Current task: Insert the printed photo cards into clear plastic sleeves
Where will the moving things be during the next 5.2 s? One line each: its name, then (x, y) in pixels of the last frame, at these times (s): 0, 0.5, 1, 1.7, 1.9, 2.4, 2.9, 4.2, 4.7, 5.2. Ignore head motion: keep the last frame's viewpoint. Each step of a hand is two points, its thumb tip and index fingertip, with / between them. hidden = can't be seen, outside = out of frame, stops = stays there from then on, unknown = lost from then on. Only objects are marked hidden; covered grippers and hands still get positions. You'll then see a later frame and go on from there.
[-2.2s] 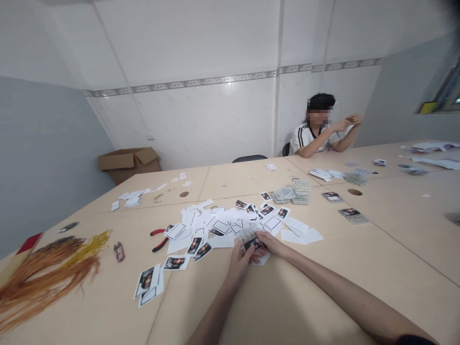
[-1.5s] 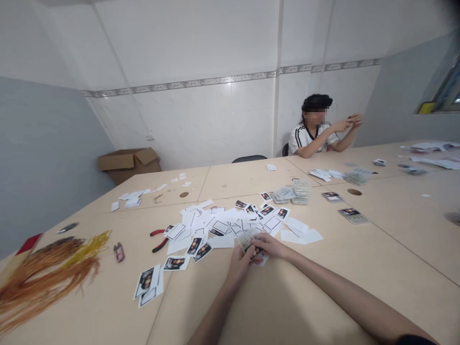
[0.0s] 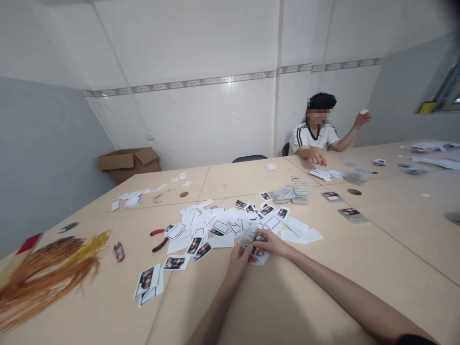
clear plastic sleeve with photo card: (253, 244) (257, 245) (262, 244) (253, 237) (253, 236) (247, 234) (247, 242) (248, 243) (308, 222) (347, 208)
left hand: (253, 244)/(253, 243) (255, 245)/(255, 244) (258, 251)/(250, 238) (249, 243)/(242, 238) (251, 245)/(244, 239) (248, 244)/(238, 240) (253, 247)/(247, 235) (254, 247)/(248, 234) (254, 246)/(250, 237) (255, 249)/(253, 241)
right hand: (253, 245)/(252, 241) (258, 228)/(256, 243) (257, 233)/(254, 228) (256, 248)/(250, 236) (254, 243)/(255, 239) (253, 241)/(253, 239) (253, 241)/(262, 246) (252, 265)/(244, 228) unknown

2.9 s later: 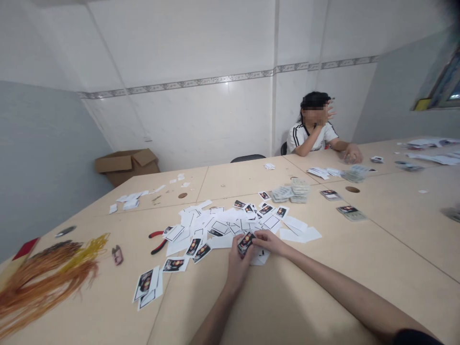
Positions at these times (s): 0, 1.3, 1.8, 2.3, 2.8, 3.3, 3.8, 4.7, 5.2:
clear plastic sleeve with photo card: (246, 242) (246, 243) (306, 221) (345, 207) (327, 193) (333, 200) (338, 202) (352, 208) (352, 208)
clear plastic sleeve with small items: hidden hidden hidden hidden hidden hidden hidden (276, 194) (291, 171)
left hand: (252, 247)/(246, 236) (253, 247)/(248, 234) (253, 246)/(250, 238) (254, 249)/(252, 242) (253, 251)/(254, 246) (253, 250)/(254, 247) (253, 251)/(255, 249) (244, 247)/(245, 245) (246, 250)/(249, 246)
right hand: (253, 242)/(261, 246) (251, 265)/(243, 229) unknown

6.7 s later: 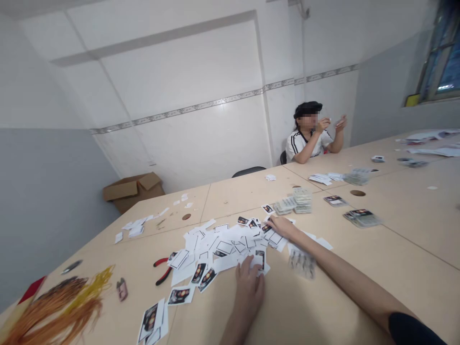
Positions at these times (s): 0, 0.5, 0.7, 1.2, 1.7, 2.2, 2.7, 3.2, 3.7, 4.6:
printed photo card: (267, 227) (267, 227) (262, 229) (259, 258) stops
left hand: (259, 277)/(264, 268) (261, 276)/(266, 268) (262, 273)/(265, 265) (257, 266)/(258, 267) (260, 267)/(261, 266) (261, 269)/(263, 266) (261, 268)/(262, 269) (261, 267)/(262, 269) (259, 271)/(260, 274) (259, 272)/(258, 276)
right hand: (269, 222)/(272, 223) (273, 219)/(272, 219) (264, 226)/(262, 226) (269, 259)/(262, 262) (264, 265)/(264, 264) (263, 266)/(264, 267) (266, 265)/(264, 272) (265, 265)/(264, 270) (264, 270)/(264, 275) (265, 271)/(265, 275)

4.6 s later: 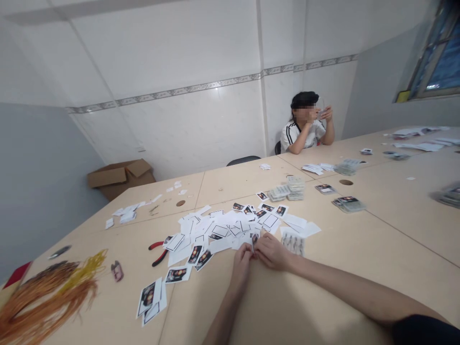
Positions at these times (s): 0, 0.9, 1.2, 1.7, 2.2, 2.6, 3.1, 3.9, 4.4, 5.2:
right hand: (257, 251)/(257, 255) (257, 249)/(258, 253) (258, 250)/(259, 257) (258, 248)/(261, 254) (258, 248)/(260, 252) (257, 252)/(260, 259) (258, 250)/(262, 257) (257, 250)/(258, 255) (258, 247)/(260, 252) (259, 240)/(260, 246)

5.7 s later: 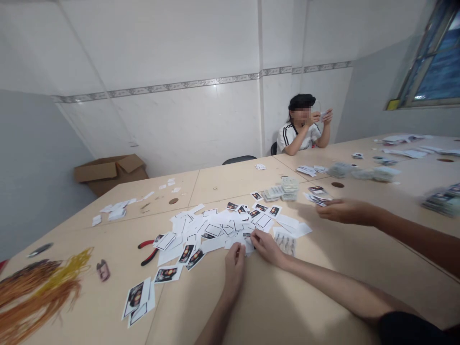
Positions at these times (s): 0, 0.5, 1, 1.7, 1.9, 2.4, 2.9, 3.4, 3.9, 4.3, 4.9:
clear plastic sleeve with small items: (285, 242) (285, 242) (285, 242) (285, 242) (285, 242) (285, 242) (285, 242) (285, 242) (285, 242) (285, 236) (274, 231)
printed photo card: (249, 241) (252, 236) (253, 235) (255, 222) (254, 222) (256, 223) (257, 221) (279, 190) (342, 184) (283, 211) (293, 209)
left hand: (245, 246)/(244, 258) (243, 246)/(242, 257) (239, 245)/(239, 254) (231, 239)/(233, 244) (229, 239)/(230, 242) (221, 242)/(221, 240) (223, 246)/(212, 236) (240, 249)/(238, 239) (282, 255)/(278, 241) (292, 248)/(282, 231) unknown
right hand: (252, 237)/(254, 244) (255, 234)/(255, 240) (256, 230)/(257, 238) (257, 223)/(257, 230) (258, 222)/(257, 229) (262, 217)/(260, 225) (262, 220)/(259, 224) (285, 195)/(278, 196) (348, 191)/(344, 188) (288, 218)/(287, 208) (297, 215)/(296, 209)

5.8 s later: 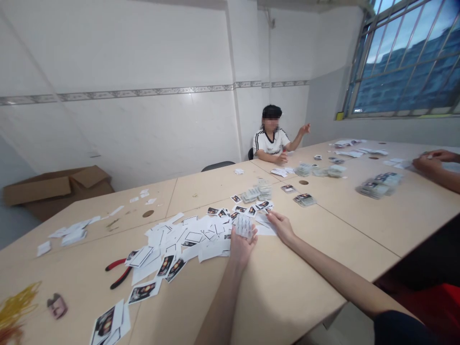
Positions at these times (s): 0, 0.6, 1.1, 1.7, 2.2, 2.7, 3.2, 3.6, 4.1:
clear plastic sleeve with small items: (244, 226) (241, 228) (241, 227) (250, 229) (246, 225) (250, 232) (246, 232) (249, 232) (251, 233)
printed photo card: (264, 214) (265, 213) (263, 213) (264, 215) (263, 216) (263, 221) (260, 225) (263, 220) (262, 220)
left hand: (234, 225)/(248, 223) (233, 229)/(244, 222) (235, 228)/(246, 221) (258, 237)/(243, 224) (245, 229)/(251, 226) (244, 228)/(253, 225) (252, 234)/(252, 228) (256, 237)/(258, 228) (255, 235)/(258, 227)
right hand: (270, 215)/(267, 213) (273, 212)/(270, 212) (270, 216)/(267, 212) (274, 217)/(264, 211) (271, 222)/(264, 212) (269, 230)/(260, 215) (264, 235)/(261, 215) (264, 226)/(264, 213) (262, 231)/(262, 213)

